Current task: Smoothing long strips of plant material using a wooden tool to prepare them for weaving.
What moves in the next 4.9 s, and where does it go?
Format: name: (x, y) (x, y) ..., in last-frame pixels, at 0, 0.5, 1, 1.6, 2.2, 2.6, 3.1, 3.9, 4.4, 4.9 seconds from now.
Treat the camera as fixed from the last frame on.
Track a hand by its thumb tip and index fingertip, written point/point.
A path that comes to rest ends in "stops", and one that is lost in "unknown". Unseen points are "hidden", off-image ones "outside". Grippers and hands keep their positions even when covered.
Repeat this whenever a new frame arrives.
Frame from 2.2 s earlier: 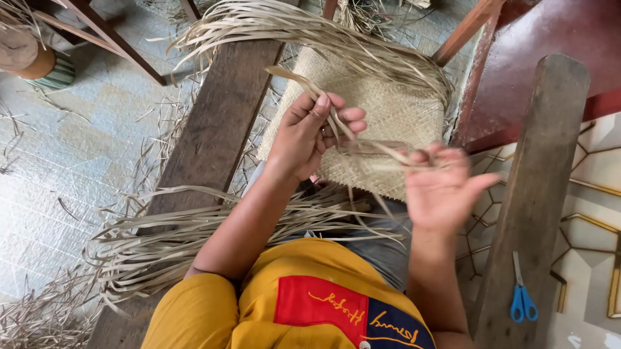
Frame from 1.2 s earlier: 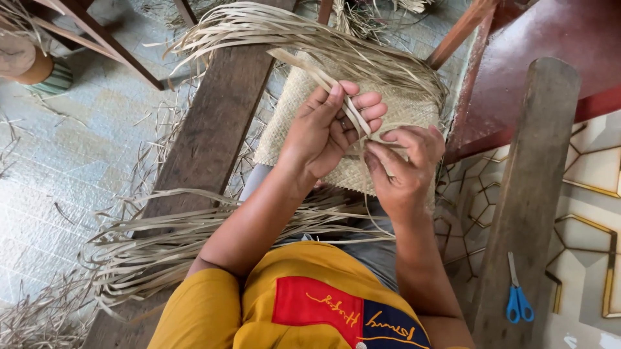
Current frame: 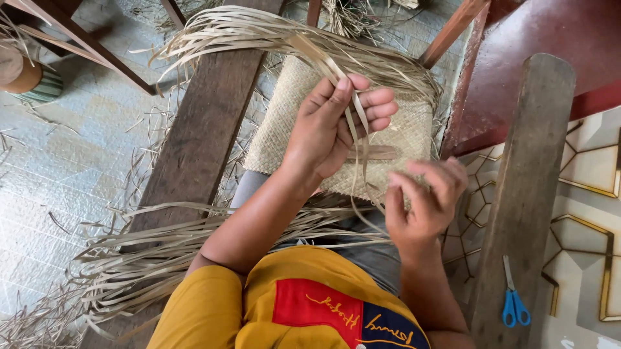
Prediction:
split dried leaf strip: (361, 145) (351, 139) (346, 139) (371, 134) (364, 139) (365, 139) (386, 155) (364, 163) (353, 168) (353, 168)
left hand: (345, 84)/(365, 86) (335, 85)/(357, 91) (305, 78)/(315, 62) (344, 130)/(341, 112) (362, 133)/(359, 129) (361, 129)/(358, 132) (345, 111)/(348, 120) (374, 143)/(372, 136) (360, 138)/(356, 136) (348, 138)/(345, 140)
right hand: (397, 174)/(393, 175) (358, 155)/(355, 170) (355, 159)/(356, 169) (367, 143)/(370, 143) (368, 149)/(370, 143) (366, 156)/(367, 151) (381, 152)/(383, 158) (355, 151)/(370, 154) (354, 154)/(359, 157) (347, 161)/(351, 163)

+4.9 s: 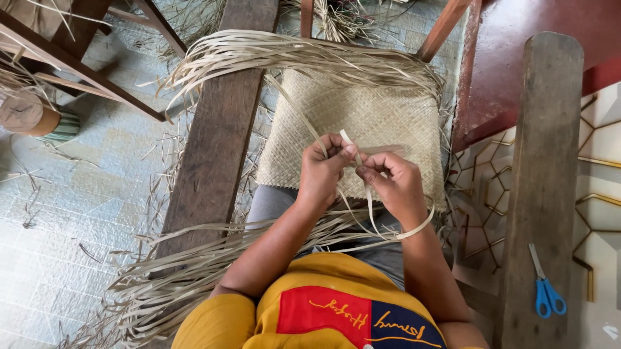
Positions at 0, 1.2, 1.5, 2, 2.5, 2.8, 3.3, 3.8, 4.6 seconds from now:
split dried leaf strip: (363, 174) (360, 179) (358, 178) (339, 174) (354, 165) (344, 170) (344, 162) (328, 171) (338, 180)
left hand: (355, 145)/(351, 148) (346, 138)/(348, 144) (341, 135)/(342, 140) (316, 112)/(316, 114) (342, 140)/(341, 134) (334, 137)/(343, 137) (320, 123)/(331, 128) (310, 152)/(307, 150) (310, 171)/(319, 148)
right hand: (357, 168)/(360, 170) (354, 156)/(353, 170) (349, 160)/(353, 175) (337, 175)/(345, 185) (351, 171)/(356, 179) (341, 176)/(347, 177) (348, 180)/(357, 186) (345, 183)/(352, 192) (343, 187)/(350, 198)

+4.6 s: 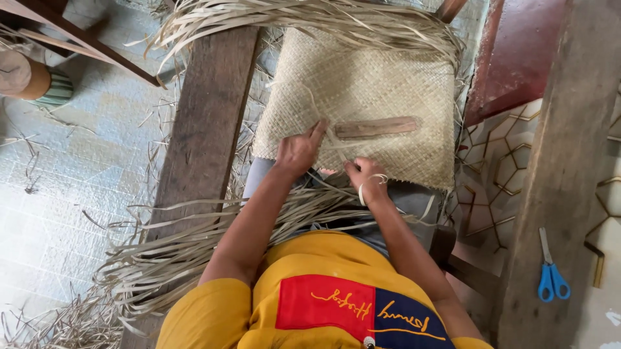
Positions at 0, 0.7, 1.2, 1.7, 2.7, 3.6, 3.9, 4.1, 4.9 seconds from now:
split dried leaf strip: (340, 155) (345, 164) (345, 162) (336, 154) (352, 145) (349, 164) (360, 151) (347, 142) (318, 133)
left hand: (310, 145)/(321, 120) (311, 151)/(332, 133) (307, 139)/(318, 124) (311, 122)/(318, 138) (351, 122)/(350, 124) (303, 85)/(299, 91) (347, 110)/(344, 111) (330, 100)/(329, 100) (217, 46)/(225, 45)
right hand: (345, 163)/(351, 175) (357, 176)/(359, 192) (358, 178)/(364, 194) (344, 169)/(352, 178) (355, 143)/(352, 157) (487, 147)/(478, 146) (369, 152)/(347, 144) (345, 163)/(343, 178) (367, 171)/(355, 182)

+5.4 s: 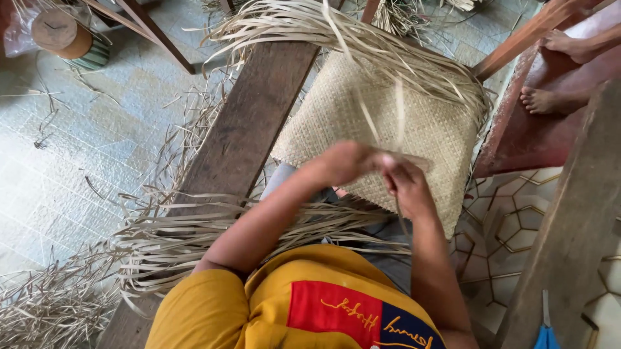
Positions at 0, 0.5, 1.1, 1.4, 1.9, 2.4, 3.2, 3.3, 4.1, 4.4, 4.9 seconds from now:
split dried leaf strip: (383, 150) (349, 95) (386, 36) (357, 39) hidden hidden hidden hidden hidden hidden hidden
bundle of dried leaf strips: (213, 238) (213, 238) (213, 238) (213, 238) (213, 238) (256, 217) (271, 209) (277, 197) (292, 186) (293, 186) (292, 209)
left hand: (398, 168)/(392, 162) (233, 11)/(241, 15) outside (235, 9)/(238, 21) (294, 88)/(297, 94) (314, 249)/(311, 198) (296, 220)/(335, 200) (289, 209)/(332, 189) (290, 198)/(317, 183) (294, 197)/(321, 180) (290, 214)/(328, 202)
right hand: (393, 160)/(382, 174) (439, 149)/(432, 154) (564, 67)/(557, 62) (469, 103)/(479, 86) (414, 139)/(413, 128) (386, 196)/(383, 191) (377, 215)/(365, 214) (402, 200)/(380, 208) (470, 213)/(475, 207) (449, 225)/(453, 213) (493, 222)/(493, 215)

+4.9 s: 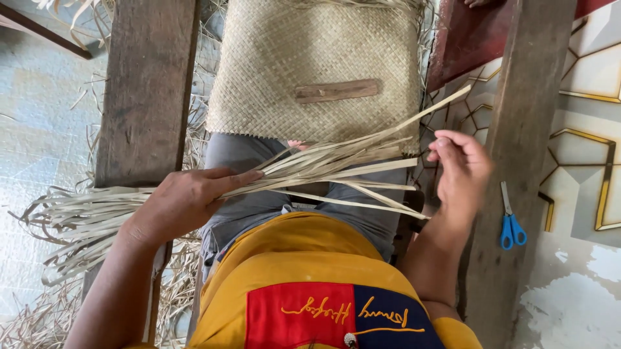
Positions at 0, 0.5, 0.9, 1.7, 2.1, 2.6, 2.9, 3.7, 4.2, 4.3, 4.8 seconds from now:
flat wooden smoothing tool: (338, 91) (338, 91) (338, 91) (333, 93) (385, 65) (309, 94) (299, 99) (341, 53) (320, 105) (312, 108) (298, 81)
bundle of dried leaf strips: (223, 191) (227, 191) (214, 211) (193, 206) stops
long dried leaf strip: (378, 136) (374, 149) (338, 169) (289, 128) (282, 126) (299, 113) (295, 114) (311, 137) (296, 127) (293, 127) (289, 122)
left hand: (223, 196)/(261, 170) (237, 190)/(277, 176) (260, 238)/(261, 177) (286, 137)/(291, 131) (278, 132)/(290, 135) (296, 125)/(298, 122) (295, 116)/(290, 118) (297, 154)/(303, 155) (288, 126)/(294, 126) (287, 127)/(290, 128) (284, 122)/(290, 127)
right hand: (442, 139)/(442, 131) (368, 157)/(365, 157) (398, 133)/(397, 130) (344, 97)/(343, 77) (368, 75)/(375, 77) (302, 101)/(316, 113) (285, 105)/(308, 113) (326, 55)/(335, 73) (292, 110)/(297, 116) (286, 112)/(290, 118) (283, 83)/(306, 94)

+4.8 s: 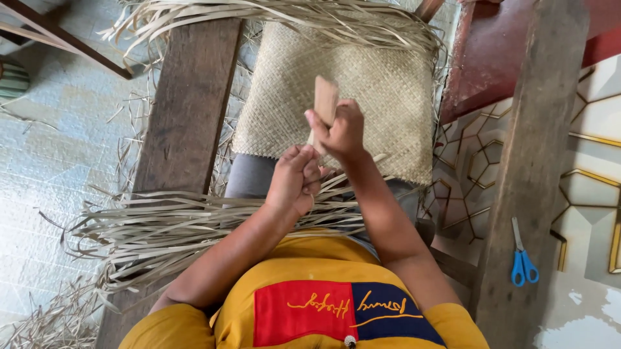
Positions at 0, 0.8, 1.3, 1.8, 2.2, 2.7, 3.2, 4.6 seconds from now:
flat wooden smoothing tool: (323, 111) (395, 89) (324, 125) (351, 99) (385, 87) (331, 125) (393, 92) (431, 108)
long dried leaf strip: (312, 147) (316, 155) (315, 143) (325, 156) (311, 155) (310, 152) (318, 167) (321, 126)
left hand: (309, 147)/(314, 152) (307, 165)/(314, 163) (313, 148)/(313, 150) (318, 167)/(320, 171) (299, 161)/(310, 167) (305, 153)/(313, 159) (305, 174)/(310, 168) (242, 158)/(240, 161)
right hand: (309, 113)/(329, 123) (381, 81)/(373, 94) (308, 127)/(324, 135) (338, 94)/(349, 109) (373, 76)/(363, 92) (319, 124)/(323, 128) (374, 94)/(369, 104) (411, 102)/(414, 108)

